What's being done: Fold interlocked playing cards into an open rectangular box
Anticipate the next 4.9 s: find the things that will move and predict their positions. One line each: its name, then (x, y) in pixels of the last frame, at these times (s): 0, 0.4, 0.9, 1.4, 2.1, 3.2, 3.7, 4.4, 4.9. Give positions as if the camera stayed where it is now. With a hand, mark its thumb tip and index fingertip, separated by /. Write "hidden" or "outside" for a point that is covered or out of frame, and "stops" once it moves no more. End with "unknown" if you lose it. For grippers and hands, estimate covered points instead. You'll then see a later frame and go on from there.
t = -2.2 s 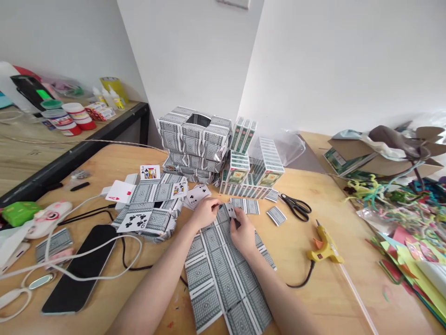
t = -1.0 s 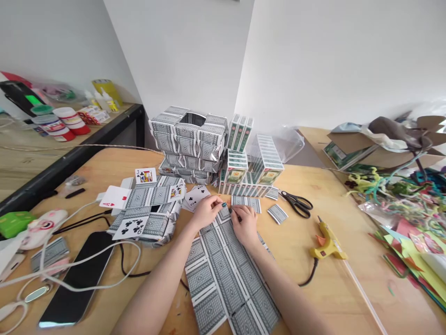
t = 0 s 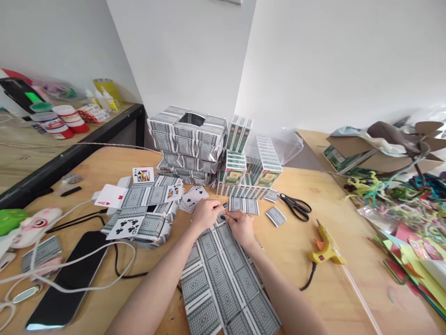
interlocked playing card sheet: (224, 274) (220, 275) (221, 271) (223, 267) (226, 266) (228, 265) (227, 263) (226, 261) (227, 258)
left hand: (223, 206)/(219, 216) (211, 218)/(228, 205) (219, 210)/(219, 213) (218, 205)/(221, 207) (218, 208)/(220, 201) (218, 205)/(218, 202) (216, 204)/(214, 202) (217, 204)/(217, 202) (239, 248)/(241, 243)
right hand: (225, 216)/(222, 218) (228, 218)/(223, 215) (241, 223)/(240, 214) (237, 216)/(236, 220) (237, 213)/(241, 219) (238, 211)/(242, 219) (239, 216)/(244, 224) (239, 213)/(242, 221) (238, 212)/(242, 219)

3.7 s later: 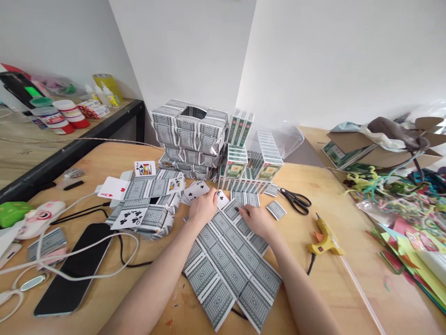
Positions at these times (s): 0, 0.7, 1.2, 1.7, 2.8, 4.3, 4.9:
interlocked playing card sheet: (229, 253) (228, 252) (229, 248) (228, 246) (226, 249) (223, 250) (223, 239)
left hand: (217, 197)/(216, 195) (219, 197)/(218, 195) (240, 238)/(243, 234) (245, 248)/(245, 231) (244, 239)/(244, 229) (199, 258)/(224, 226) (204, 254)/(219, 224)
right hand: (241, 208)/(245, 217) (240, 206)/(243, 213) (239, 205)/(243, 212) (235, 201)/(242, 208) (253, 208)/(251, 207) (240, 280)/(236, 238) (244, 262)/(235, 225)

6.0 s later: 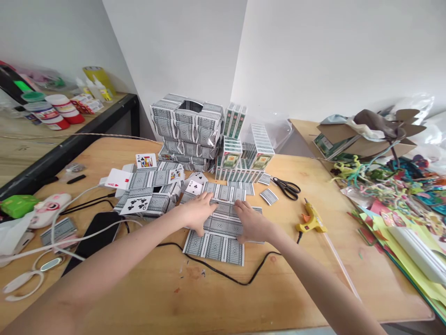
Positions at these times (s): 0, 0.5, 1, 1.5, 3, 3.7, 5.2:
left hand: (199, 236)/(216, 210) (219, 216)/(224, 203) (218, 206)/(222, 198) (219, 206)/(223, 198) (219, 211)/(222, 201) (219, 211)/(222, 200) (205, 207)/(207, 192)
right hand: (241, 244)/(233, 209) (228, 216)/(226, 204) (228, 208)/(226, 201) (229, 207)/(226, 202) (225, 211)/(224, 201) (225, 211)/(225, 200) (236, 206)/(233, 198)

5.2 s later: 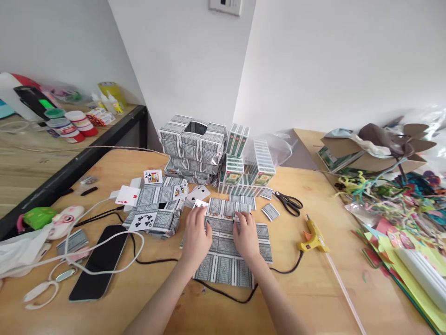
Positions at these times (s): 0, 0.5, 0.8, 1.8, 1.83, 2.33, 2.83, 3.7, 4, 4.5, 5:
interlocked playing card sheet: (224, 240) (225, 243) (227, 245) (229, 247) (229, 247) (230, 247) (230, 251) (229, 252) (230, 253) (232, 253) (232, 256)
left hand: (208, 224)/(210, 209) (197, 211)/(200, 208) (199, 210)/(203, 208) (205, 212)/(210, 212) (205, 212)/(210, 212) (207, 213)/(213, 211) (208, 214)/(213, 214) (211, 212)/(215, 213) (210, 216)/(215, 214) (207, 218)/(219, 211) (213, 218)/(221, 210)
right hand: (238, 223)/(235, 214) (223, 205)/(221, 203) (227, 204)/(223, 206) (229, 209)/(223, 210) (229, 209)/(224, 210) (228, 209)/(222, 210) (230, 212)/(222, 212) (228, 210)/(223, 211) (229, 212)/(223, 212) (229, 216)/(223, 217) (228, 219)/(223, 220)

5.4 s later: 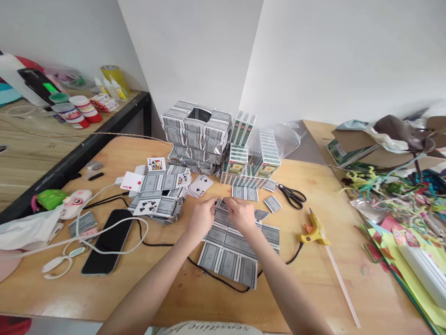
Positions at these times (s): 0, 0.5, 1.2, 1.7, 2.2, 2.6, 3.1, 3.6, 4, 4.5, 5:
left hand: (212, 206)/(220, 198) (212, 212)/(221, 201) (212, 211)/(218, 203) (212, 212)/(217, 208) (212, 212)/(217, 202) (219, 207)/(223, 203) (220, 202)/(222, 204) (236, 254)/(236, 231) stops
right hand: (230, 205)/(225, 204) (232, 208)/(228, 210) (228, 209)/(222, 209) (227, 210)/(222, 208) (225, 210)/(220, 208) (247, 212)/(240, 211) (246, 216)/(238, 212) (240, 214)/(237, 211) (240, 214)/(238, 216) (234, 218)/(234, 217) (226, 212)/(221, 210)

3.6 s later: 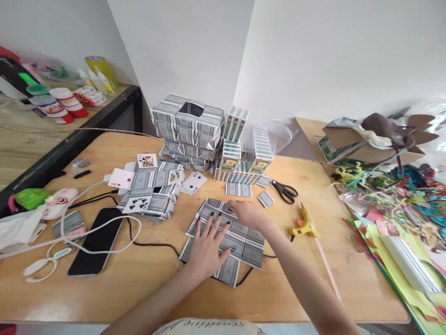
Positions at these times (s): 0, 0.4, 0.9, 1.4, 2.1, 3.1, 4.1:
interlocked playing card sheet: (220, 238) (220, 239) (219, 238) (220, 239) (220, 239) (220, 203) (219, 222)
left hand: (230, 250)/(230, 227) (231, 248)/(230, 225) (231, 248)/(230, 225) (231, 248)/(229, 226) (208, 224)/(211, 217) (199, 195)/(203, 177) (210, 233)/(213, 201)
right hand: (234, 210)/(231, 207) (234, 211)/(232, 212) (228, 214)/(228, 213) (220, 208)/(216, 207) (217, 210)/(211, 200) (239, 208)/(238, 192) (229, 236)/(228, 209)

